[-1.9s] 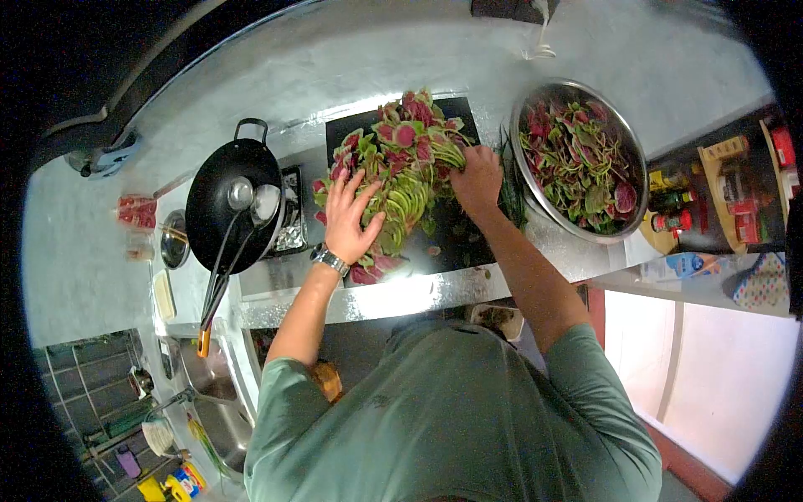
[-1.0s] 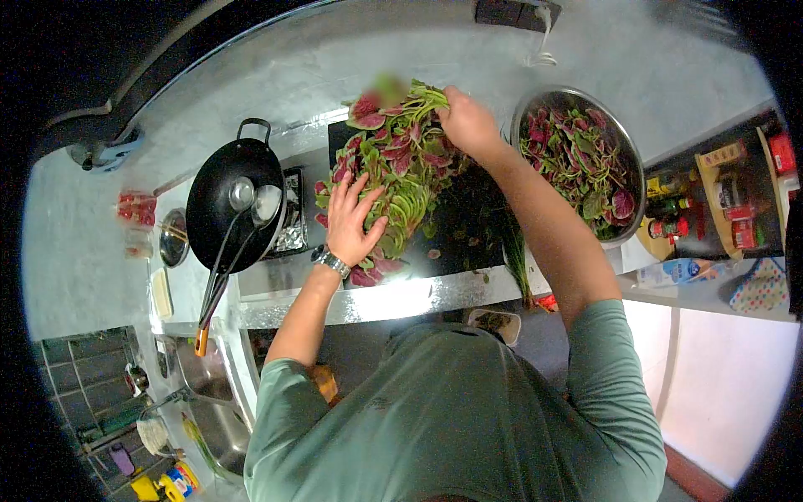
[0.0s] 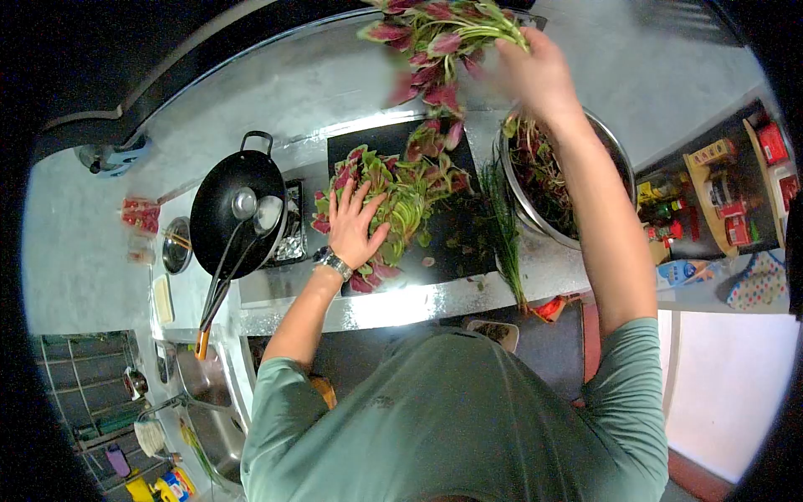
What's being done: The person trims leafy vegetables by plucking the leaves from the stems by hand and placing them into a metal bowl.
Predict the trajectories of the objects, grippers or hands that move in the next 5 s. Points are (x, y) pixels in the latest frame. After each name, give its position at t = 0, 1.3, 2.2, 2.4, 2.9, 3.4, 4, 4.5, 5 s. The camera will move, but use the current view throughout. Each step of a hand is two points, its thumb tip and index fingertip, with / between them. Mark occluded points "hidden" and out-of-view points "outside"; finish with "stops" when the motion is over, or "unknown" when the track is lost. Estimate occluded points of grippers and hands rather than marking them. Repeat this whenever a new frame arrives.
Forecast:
bunch of red and green amaranth: (445, 38) (451, 196) (436, 218) (430, 207) (440, 205) (416, 204) (440, 212) (436, 208) (438, 206)
left hand: (385, 224)/(381, 195) (427, 192)/(406, 133) (452, 181)/(456, 203) (436, 173)/(436, 189) (447, 186)/(455, 188) (394, 165)/(406, 174) (454, 181)/(454, 187) (452, 176)/(451, 177) (438, 163)/(436, 168)
right hand: (501, 41)/(503, 43) (474, 174)/(467, 156) (455, 178)/(441, 163) (480, 134)/(484, 120) (440, 172)/(441, 181) (501, 149)/(490, 160) (460, 197)/(465, 207) (465, 208)/(462, 213) (499, 194)/(494, 196)

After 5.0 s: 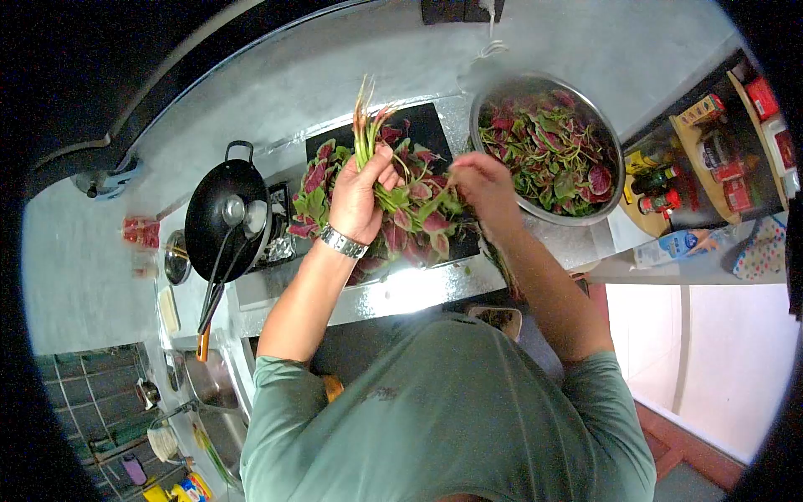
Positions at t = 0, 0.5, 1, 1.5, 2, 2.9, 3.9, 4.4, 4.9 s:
bunch of red and green amaranth: (391, 191) (394, 190) (385, 183) (397, 193) (383, 192) (379, 191) (381, 199) (386, 200) (377, 200)
left hand: (387, 148)/(386, 154) (388, 149)/(387, 154) (389, 153)/(393, 156) (403, 157)/(399, 160) (360, 150)/(361, 154) (366, 149)/(373, 159) (373, 153)/(372, 162) (367, 152)/(370, 160) (349, 151)/(355, 159)
right hand: (457, 172)/(453, 175) (512, 162)/(511, 154) (402, 197)/(405, 190) (416, 187)/(418, 190) (514, 165)/(511, 162) (405, 194)/(404, 188) (413, 198)/(414, 201) (427, 186)/(427, 194) (573, 140)/(571, 136)

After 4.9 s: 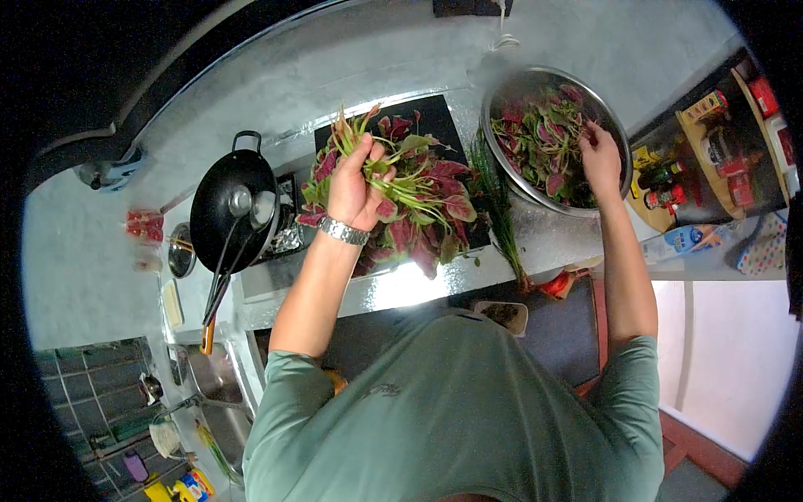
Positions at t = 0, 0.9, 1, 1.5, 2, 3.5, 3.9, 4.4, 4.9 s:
bunch of red and green amaranth: (393, 186) (398, 179) (401, 178) (406, 179) (390, 172) (405, 169) (399, 164) (396, 163) (378, 153)
left hand: (364, 136)/(370, 144) (388, 135)/(400, 145) (392, 137)/(403, 146) (398, 139)/(406, 143) (360, 134)/(367, 134) (383, 133)/(382, 135) (377, 134)/(380, 138) (378, 138)/(378, 140) (341, 130)/(344, 130)
right hand: (584, 132)/(581, 129) (436, 174)/(437, 171) (437, 175)/(439, 171) (438, 167)/(444, 166) (568, 118)/(570, 112) (444, 171)/(441, 174) (429, 187)/(431, 182) (436, 177)/(436, 176) (604, 124)/(598, 124)

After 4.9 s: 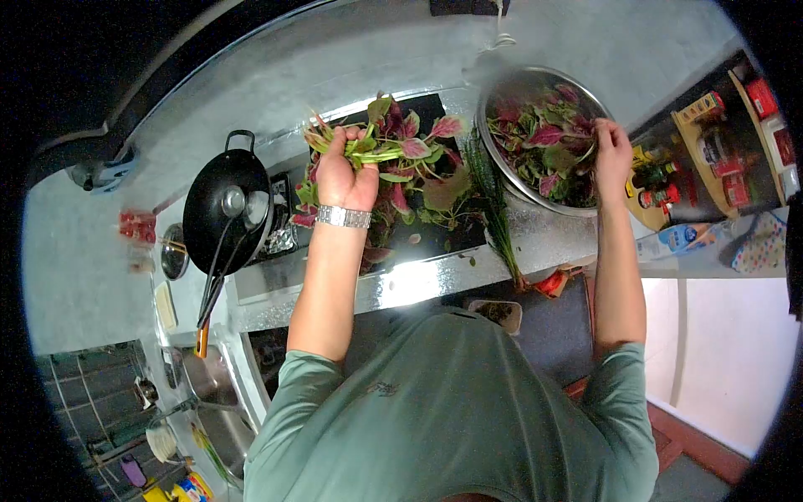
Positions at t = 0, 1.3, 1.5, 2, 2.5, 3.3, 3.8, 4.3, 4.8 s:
bunch of red and green amaranth: (374, 152) (388, 171) (387, 168) (385, 172) (390, 172) (399, 170) (402, 172) (390, 163) (393, 160)
left hand: (337, 129)/(340, 128) (361, 131)/(370, 132) (362, 130)/(376, 130) (365, 133)/(380, 130) (375, 131)/(386, 129) (388, 130)/(404, 131) (392, 131)/(410, 134) (359, 130)/(371, 126) (361, 125)/(371, 122)
right hand: (601, 124)/(595, 124) (440, 179)/(442, 173) (424, 192)/(426, 186) (416, 196)/(418, 196) (423, 193)/(415, 202) (432, 188)/(438, 195) (426, 189)/(427, 195) (474, 158)/(466, 163) (514, 161)/(516, 148)

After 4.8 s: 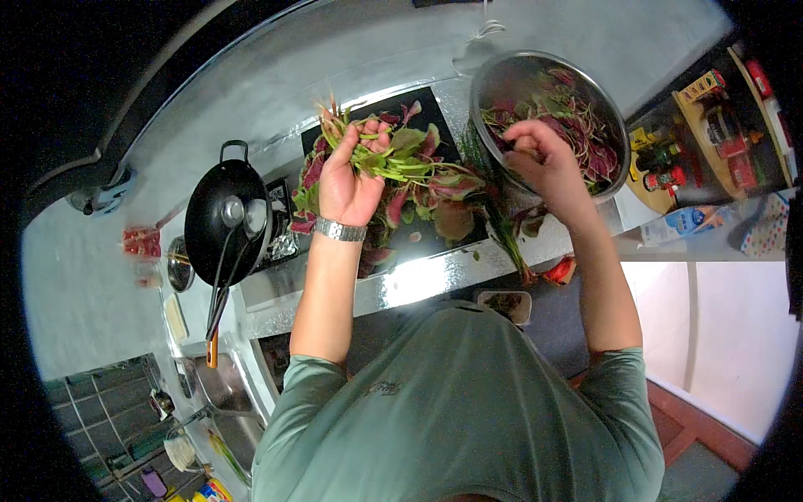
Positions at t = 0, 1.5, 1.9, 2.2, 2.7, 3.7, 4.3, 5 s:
bunch of red and green amaranth: (383, 163) (375, 167) (369, 173) (383, 172) (376, 177) (378, 170) (369, 171) (385, 167)
left hand: (346, 129)/(357, 126) (335, 137)/(348, 129) (334, 142)/(345, 133) (350, 140)/(365, 129) (348, 143)/(364, 133) (347, 142)/(357, 136) (337, 145)/(347, 135) (360, 138)/(372, 130)
right hand: (509, 155)/(510, 141) (451, 162)/(449, 165) (550, 138)/(542, 141) (456, 165)/(459, 153) (409, 189)/(415, 177) (502, 125)/(495, 130) (535, 118)/(542, 104) (447, 181)/(446, 172)

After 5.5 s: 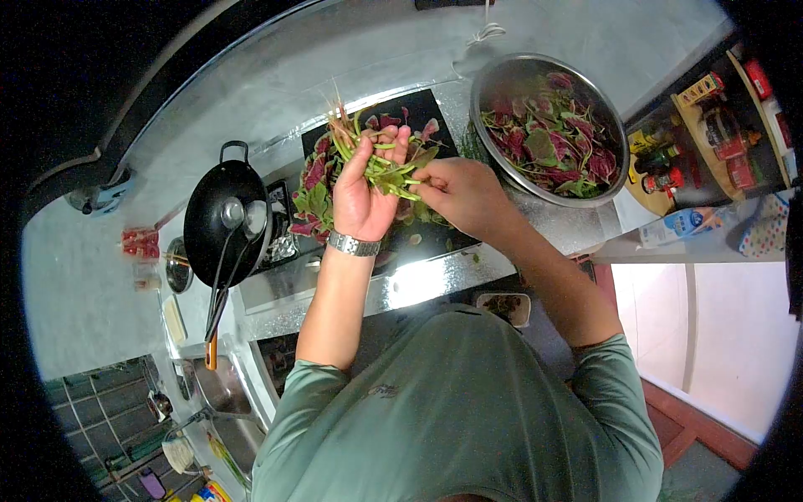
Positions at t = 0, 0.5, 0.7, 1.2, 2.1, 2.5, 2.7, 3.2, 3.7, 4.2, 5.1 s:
bunch of red and green amaranth: (380, 169) (385, 171) (389, 172) (396, 181) (402, 177) (404, 175) (403, 175) (399, 178) (406, 183) (378, 174) (453, 201)
left hand: (361, 140)/(373, 134) (362, 139)/(376, 136) (373, 142)/(388, 137) (387, 148)/(407, 148) (390, 149)/(402, 147) (392, 146)/(404, 142) (390, 144)/(411, 145) (387, 148)/(402, 148) (395, 155)/(411, 152) (361, 151)/(375, 140) (460, 185)/(471, 188)
right hand: (418, 189)/(425, 186) (439, 186)/(444, 181) (428, 190)/(432, 186) (440, 200)/(439, 203) (452, 173)/(449, 185) (450, 188)/(449, 192) (444, 199)/(445, 206) (457, 191)/(455, 194) (439, 199)/(439, 205) (575, 101)/(564, 100) (576, 154)/(571, 144)

